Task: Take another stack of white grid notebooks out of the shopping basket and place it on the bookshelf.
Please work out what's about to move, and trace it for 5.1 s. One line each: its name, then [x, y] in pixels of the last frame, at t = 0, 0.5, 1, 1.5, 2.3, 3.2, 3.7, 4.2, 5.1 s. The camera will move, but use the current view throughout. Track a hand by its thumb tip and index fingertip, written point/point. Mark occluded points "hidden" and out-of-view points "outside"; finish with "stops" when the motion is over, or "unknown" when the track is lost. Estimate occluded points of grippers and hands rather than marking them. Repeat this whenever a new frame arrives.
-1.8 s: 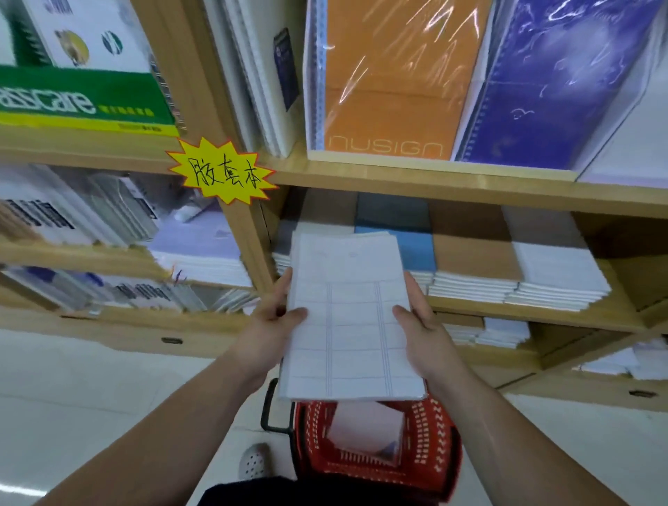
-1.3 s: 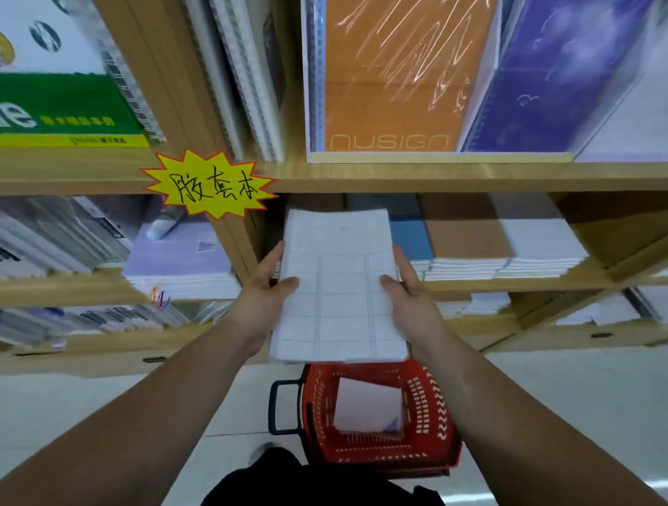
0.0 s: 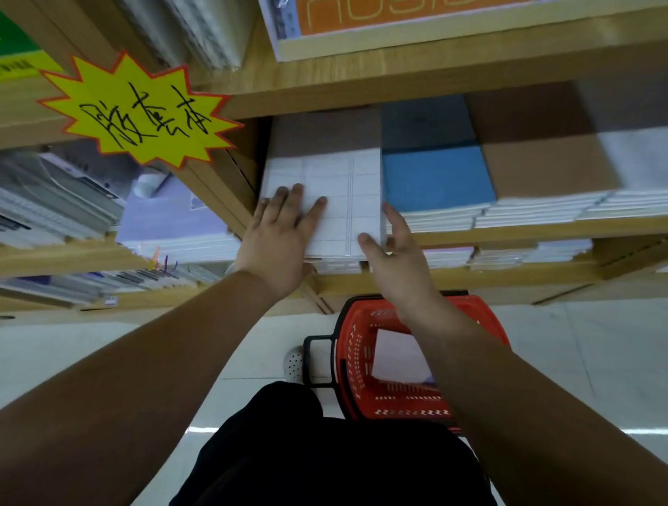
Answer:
white grid notebook stack: [324, 183] [317, 157] [346, 154] [452, 155] [429, 147] stops
white grid notebook stack: hidden hidden hidden [324, 152] [321, 161] [566, 140] [542, 136] stops
left hand: [317, 260]/[319, 191] [308, 214]/[315, 149] [337, 216]/[359, 166] [363, 222]/[348, 162] [329, 206]/[326, 165] [504, 219]/[507, 160] [505, 207]/[499, 152] [504, 195]/[510, 154] [461, 324]/[449, 259]
right hand: [363, 232]/[383, 200] [352, 173]/[366, 172] [381, 164]/[386, 165] [494, 170]/[496, 162] [363, 174]/[382, 164] [612, 159]/[608, 156] [588, 152]/[607, 150] [565, 156]/[571, 132] [519, 325]/[526, 276]

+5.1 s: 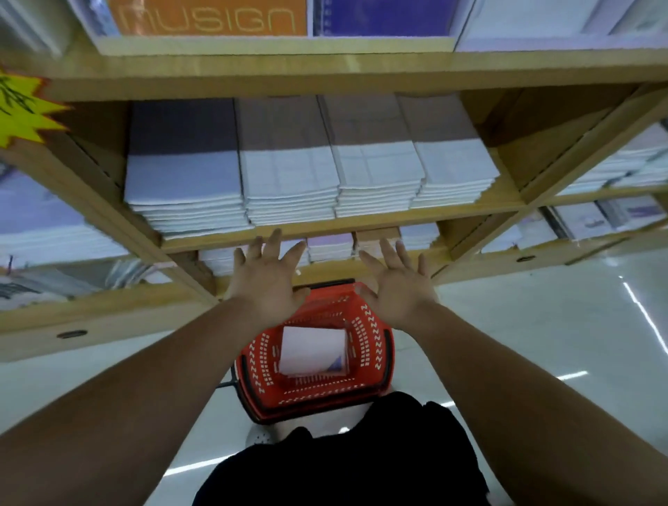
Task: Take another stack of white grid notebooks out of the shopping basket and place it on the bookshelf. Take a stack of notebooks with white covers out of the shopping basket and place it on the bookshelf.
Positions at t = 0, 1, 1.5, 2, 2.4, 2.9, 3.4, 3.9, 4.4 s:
left hand: [311, 286]/[301, 235] [342, 369]/[301, 360] [336, 346]/[306, 357] [321, 355]/[299, 359] [310, 358]/[291, 369] [314, 356]/[292, 373] [312, 353]/[298, 369] [306, 354]/[290, 367] [303, 363]/[278, 371]
right hand: [356, 283]/[363, 246] [375, 310]/[349, 289] [343, 321]/[321, 314] [325, 341]/[304, 334] [316, 342]/[300, 326] [317, 341]/[300, 325] [314, 336]/[300, 322] [309, 334]/[297, 319] [308, 329]/[294, 311]

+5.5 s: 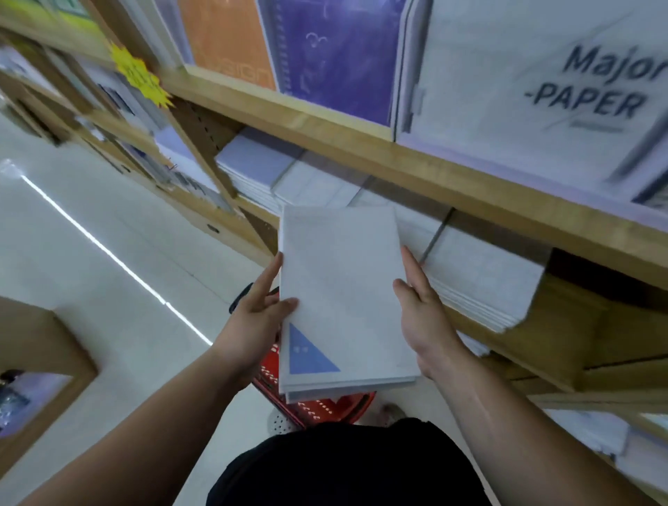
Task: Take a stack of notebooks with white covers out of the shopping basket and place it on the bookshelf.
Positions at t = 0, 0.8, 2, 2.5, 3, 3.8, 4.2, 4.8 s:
white notebook stack with blue triangle: [344, 297] [422, 297] [493, 270] [505, 250] [484, 255] [389, 199] [360, 201] [302, 165]
left hand: [292, 296]/[283, 253] [383, 267]/[398, 230] [436, 308]/[454, 241] [445, 277]/[462, 220] [426, 257]/[432, 219] [354, 206]/[365, 175] [316, 208]/[328, 171] [293, 196]/[297, 166]
right hand: [398, 282]/[399, 249] [475, 320]/[511, 294] [508, 299]/[561, 278] [524, 267]/[541, 264] [486, 279]/[543, 263] [409, 218]/[440, 218] [362, 228]/[415, 209] [314, 198]/[356, 177]

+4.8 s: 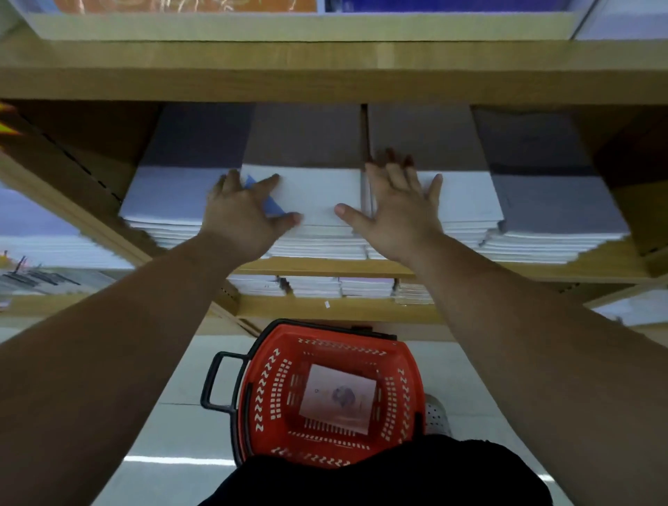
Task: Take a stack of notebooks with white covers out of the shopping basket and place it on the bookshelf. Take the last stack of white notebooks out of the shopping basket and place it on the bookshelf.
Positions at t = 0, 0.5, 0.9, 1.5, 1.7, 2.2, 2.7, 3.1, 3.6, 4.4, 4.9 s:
white notebook stack with blue triangle: [303, 167] [321, 172] stops
white notebooks with moon picture: [338, 398] [338, 398] [338, 398] [338, 398] [338, 398] [338, 398] [338, 398] [339, 396] [339, 394] [325, 412] [367, 392]
left hand: [295, 217]/[271, 177] [321, 219]/[293, 168] [358, 213]/[364, 177] [336, 379]/[280, 345] [312, 447]/[256, 422] [324, 417]/[291, 415] [336, 398]/[318, 404] [340, 400]/[321, 410] [328, 411]/[306, 413] [305, 437]/[272, 421] [337, 461]/[315, 400]
right hand: [338, 205]/[368, 160] [370, 217]/[385, 164] [376, 222]/[390, 166] [366, 355]/[343, 314] [358, 399]/[336, 353] [338, 395]/[322, 376] [338, 392]/[329, 380] [345, 389]/[336, 370] [344, 384]/[336, 368] [326, 387]/[315, 377] [412, 341]/[390, 312]

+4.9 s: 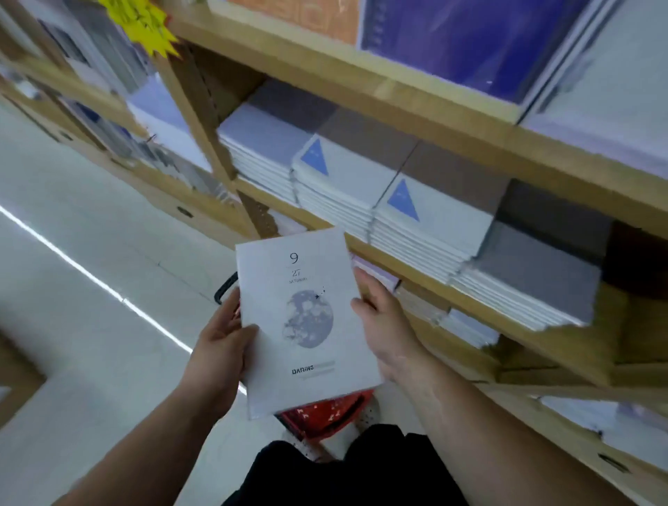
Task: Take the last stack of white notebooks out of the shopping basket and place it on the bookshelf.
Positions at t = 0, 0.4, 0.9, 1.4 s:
white notebooks with moon picture: [306, 320] [463, 283] [554, 268] [555, 263]
left hand: [256, 333]/[260, 287] [401, 278]/[404, 228] [527, 276]/[510, 232] [498, 292]/[519, 242]
right hand: [351, 301]/[344, 271] [523, 289]/[529, 253] [612, 275]/[605, 264] [610, 266]/[612, 259]

